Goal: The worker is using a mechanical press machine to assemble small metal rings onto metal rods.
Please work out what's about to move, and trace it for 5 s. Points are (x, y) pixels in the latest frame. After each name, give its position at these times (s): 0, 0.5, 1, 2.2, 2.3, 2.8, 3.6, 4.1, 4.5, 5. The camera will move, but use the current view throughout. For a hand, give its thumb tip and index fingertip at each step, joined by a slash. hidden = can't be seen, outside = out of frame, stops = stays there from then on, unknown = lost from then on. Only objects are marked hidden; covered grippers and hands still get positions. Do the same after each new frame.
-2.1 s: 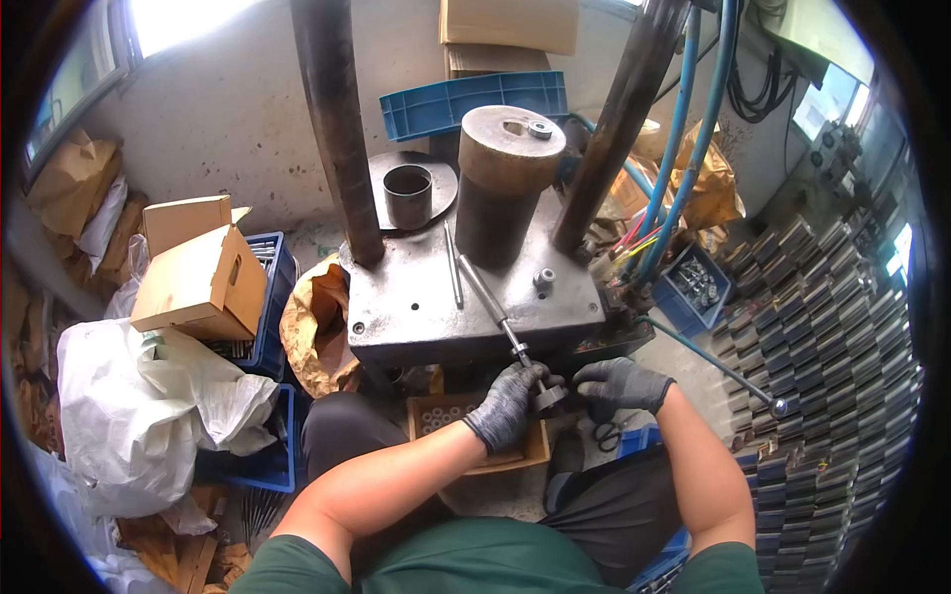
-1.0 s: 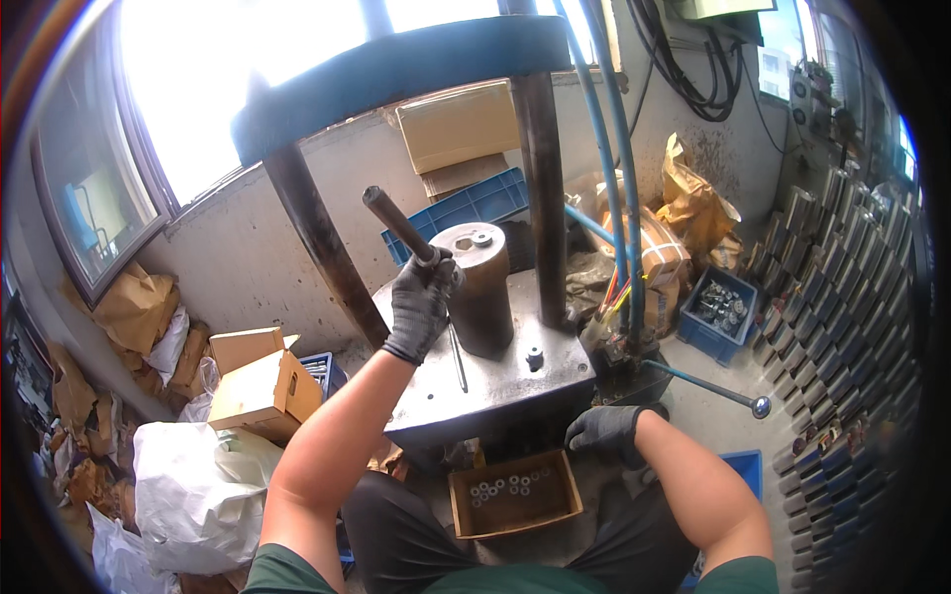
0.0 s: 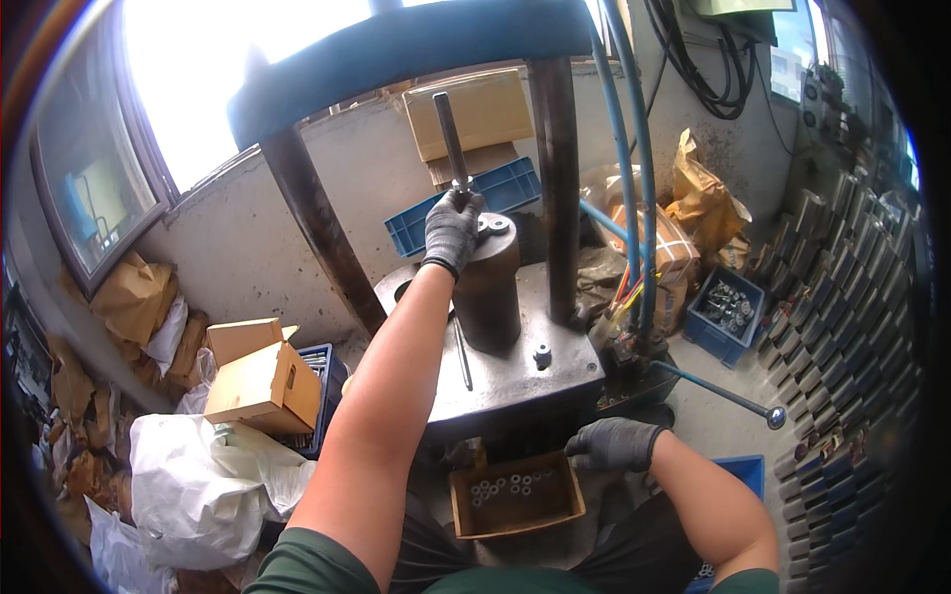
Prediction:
steel sleeve tube: (450, 137) (458, 138) (457, 134) (463, 140) (461, 144) (458, 143) (457, 141) (458, 155) stops
blue press lever with ball knob: (716, 389) (703, 386) (692, 407) (695, 404) (698, 391) (710, 363) (700, 408) (692, 398) (693, 396) (704, 358)
left hand: (480, 196)/(473, 196) (482, 194)/(478, 194) (484, 196)/(478, 196) (489, 195)/(479, 194) (490, 196)/(478, 194) (467, 186)/(465, 187) stops
right hand: (576, 465)/(572, 458) (727, 422)/(726, 402) (716, 476)/(725, 470) (725, 464)/(730, 459) (752, 392)/(750, 380) (758, 318)/(749, 303) (727, 478)/(724, 466) (732, 459)/(726, 444) (736, 453)/(729, 441) (756, 302)/(751, 290)

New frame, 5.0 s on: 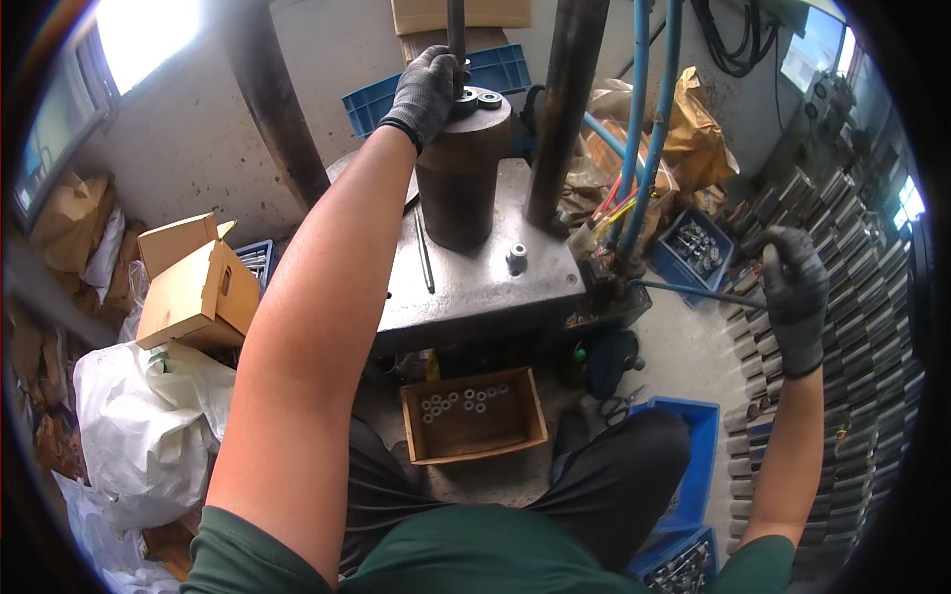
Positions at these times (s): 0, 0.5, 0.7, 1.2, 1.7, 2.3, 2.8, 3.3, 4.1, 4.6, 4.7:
steel sleeve tube: (456, 25) (449, 13) (455, 13) (463, 12) (463, 12) (463, 12) (463, 12) (463, 12) (458, 12) (433, 11) (376, 24)
blue press lever with ball knob: (706, 294) (696, 245) (699, 248) (712, 270) (731, 337) stops
small metal ring: (519, 251) (519, 251) (519, 251) (524, 249) (516, 265) (505, 288) (535, 152) hidden hidden hidden hidden
left hand: (449, 56)/(463, 56) (427, 57)/(433, 50) (439, 70)/(439, 53) (520, 281)/(524, 257) (516, 258)/(517, 247) (512, 286)/(519, 269) (517, 290)/(522, 273) (529, 315)/(531, 298) (457, 76)/(446, 65) (466, 61)/(450, 66) (444, 49)/(439, 59)
right hand: (771, 251)/(768, 237) (738, 139)/(738, 137) (736, 146)/(737, 146) (761, 202)/(758, 193) (634, 357)/(628, 334) (515, 317)/(505, 291) (533, 164)/(534, 150) (507, 100)/(503, 91) (489, 108)/(490, 99) (481, 107)/(482, 100) (478, 105)/(481, 96)

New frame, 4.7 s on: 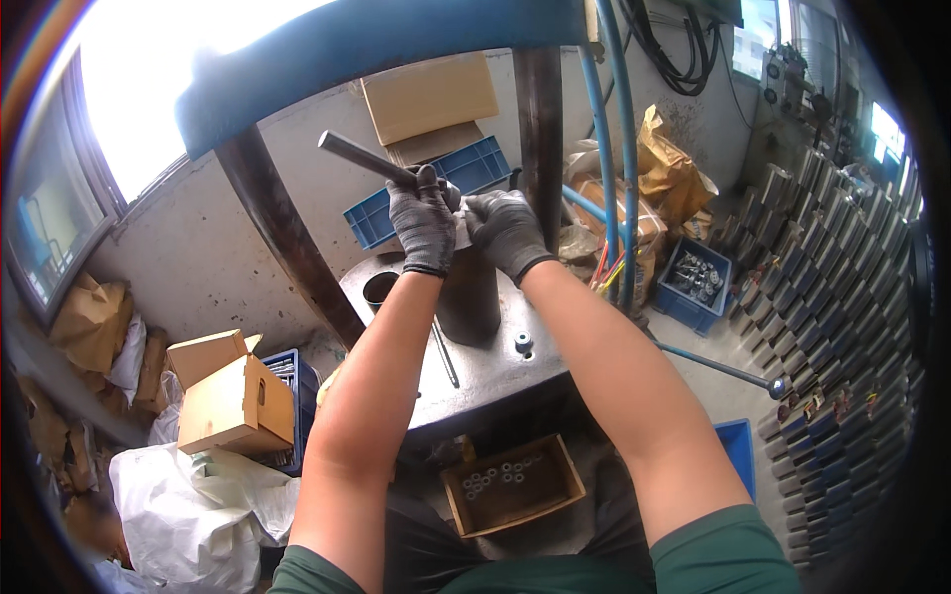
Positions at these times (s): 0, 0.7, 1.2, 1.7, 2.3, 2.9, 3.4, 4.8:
steel sleeve tube: (364, 157) (368, 149) (412, 109) (413, 108) (438, 99) stops
steel shaft with rotor: (438, 192) (440, 187) (455, 182) stops
blue press lever with ball knob: (718, 365) (718, 365) (716, 355) (713, 344) (695, 301) (700, 355) (699, 368) (695, 360)
left hand: (426, 166)/(423, 175) (426, 156)/(429, 168) (455, 143)/(445, 151) (454, 138)/(442, 150) (461, 134)/(452, 146) stops
right hand: (466, 211)/(467, 201) (468, 210)/(474, 192) (645, 347)/(640, 338) (737, 316)/(736, 295) (709, 212)/(709, 190) (731, 389)/(722, 376) (731, 414)/(723, 403) (736, 374)/(732, 358)

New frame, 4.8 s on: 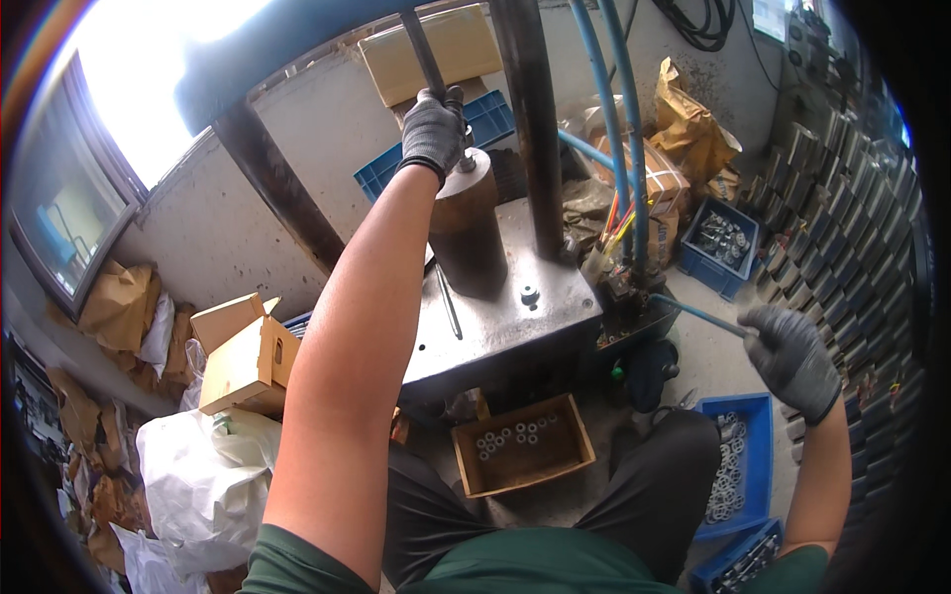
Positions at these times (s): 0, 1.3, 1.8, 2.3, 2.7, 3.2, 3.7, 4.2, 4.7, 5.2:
steel sleeve tube: (423, 52) (440, 53) (438, 48) (440, 48) (441, 49) (444, 50) (440, 50) (431, 202) (502, 323) (488, 327)
steel shaft with rotor: (456, 131) (465, 123) (465, 127) (467, 124) (467, 123) (468, 123) (468, 123) (481, 197) (541, 379) (534, 412)
blue press lever with ball knob: (704, 316) (709, 341) (711, 337) (711, 333) (708, 335) (711, 335) (708, 245) (712, 262) (683, 314) (726, 322)
small metal ring: (467, 163) hidden hidden hidden hidden hidden hidden hidden (559, 411) (551, 458)
left hand: (458, 88)/(449, 101) (464, 91)/(453, 103) (466, 89)/(452, 101) (467, 88)/(452, 100) (466, 88)/(452, 100) (466, 89)/(452, 101) (467, 89)/(456, 103) (476, 192)/(471, 172) (525, 349)/(538, 357) (527, 375)/(548, 401)
right hand: (753, 338)/(749, 320) (743, 415)/(739, 403) (746, 411)/(741, 398) (746, 408)/(742, 398) (748, 404)/(743, 393) (752, 405)/(745, 396) (718, 135)/(715, 126) (734, 170)/(734, 165) (717, 358)/(709, 336) (581, 404)/(573, 394)

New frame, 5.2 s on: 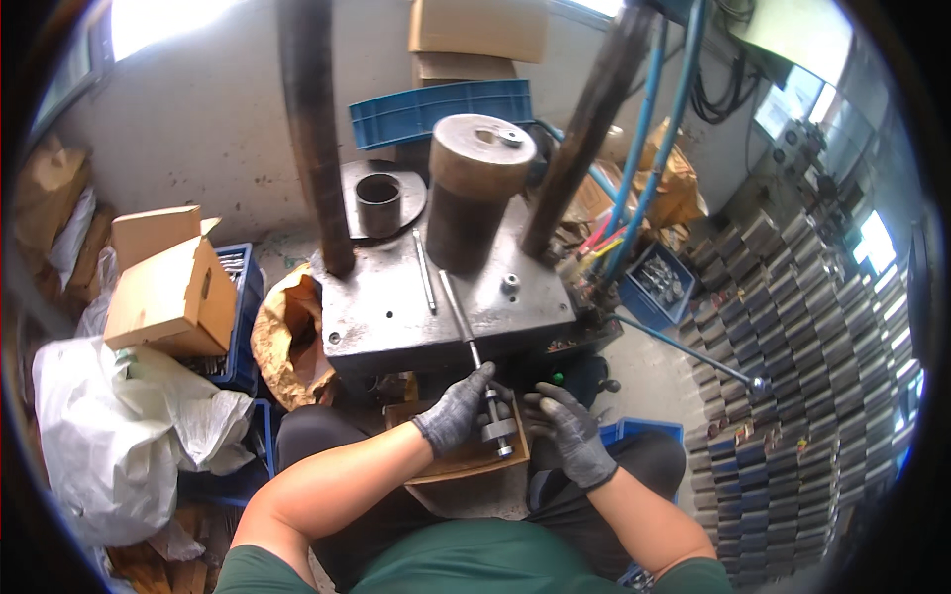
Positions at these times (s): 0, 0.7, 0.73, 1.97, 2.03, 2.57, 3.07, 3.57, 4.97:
steel shaft with rotor: (490, 401) (604, 375) (629, 373) hidden hidden hidden hidden hidden hidden
thin steel rod: (425, 270) (425, 270) (425, 270) (425, 270) (425, 270) (425, 270) (425, 270) (419, 270) (511, 327)
small metal ring: hidden hidden hidden hidden hidden hidden (478, 409) hidden (530, 278)
left hand: (489, 363)/(504, 393) (476, 395)/(487, 371) (475, 396)/(487, 374) (435, 427)/(443, 422) (425, 425)/(432, 419) (435, 434)/(435, 424) (478, 422)/(474, 408) (439, 312)/(435, 291) (513, 372)/(514, 364)
right hand: (546, 400)/(533, 389) (623, 381)/(586, 383) (646, 388)/(609, 382) outside outside (632, 589)/(643, 585) (667, 454)/(665, 450) (552, 330)/(545, 316) (537, 286)/(534, 267)

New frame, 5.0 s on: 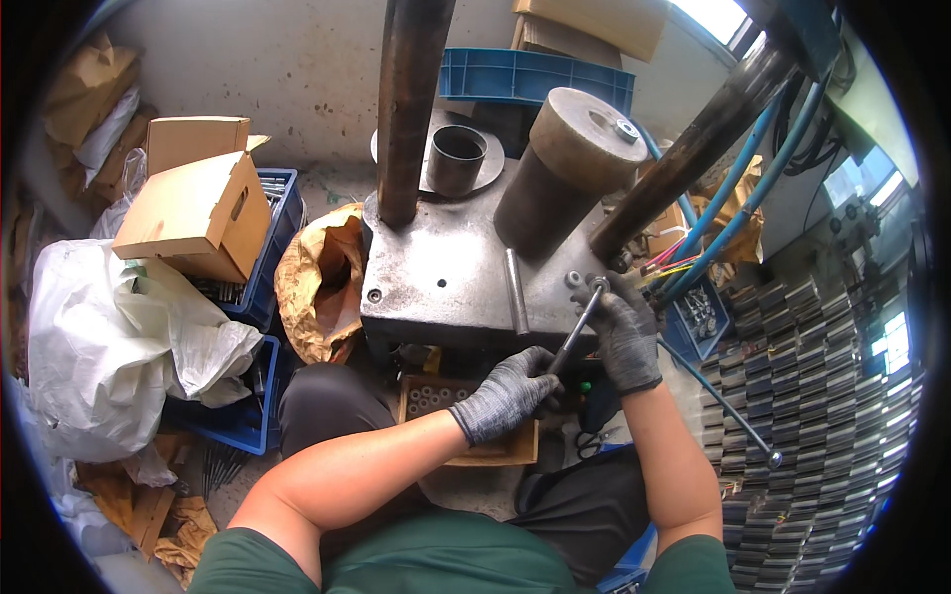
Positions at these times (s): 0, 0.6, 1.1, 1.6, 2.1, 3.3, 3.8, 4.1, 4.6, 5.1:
thin steel rod: (574, 334) (571, 353) (580, 354) (587, 332) (604, 347) (488, 281) (476, 272) (478, 277) (471, 270) (478, 276)
small metal ring: (599, 284) (595, 314) (602, 321) (580, 336) (585, 350) hidden hidden hidden hidden hidden
left hand: (557, 379)/(558, 368) (559, 382)/(559, 368) (564, 390)/(566, 377) (566, 379)/(569, 361) (553, 380)/(559, 352) (485, 312)/(477, 278) (470, 306)/(466, 273) (472, 308)/(469, 277) (461, 302)/(462, 272) (466, 308)/(467, 279)
right hand: (605, 295)/(604, 273) (602, 304)/(586, 301) (614, 308)/(588, 312) (592, 327)/(567, 328) (600, 334)/(571, 337) (626, 539)/(618, 539) (612, 528)/(612, 527) (615, 531)/(609, 530) (600, 528)/(594, 527) (605, 539)/(598, 539)

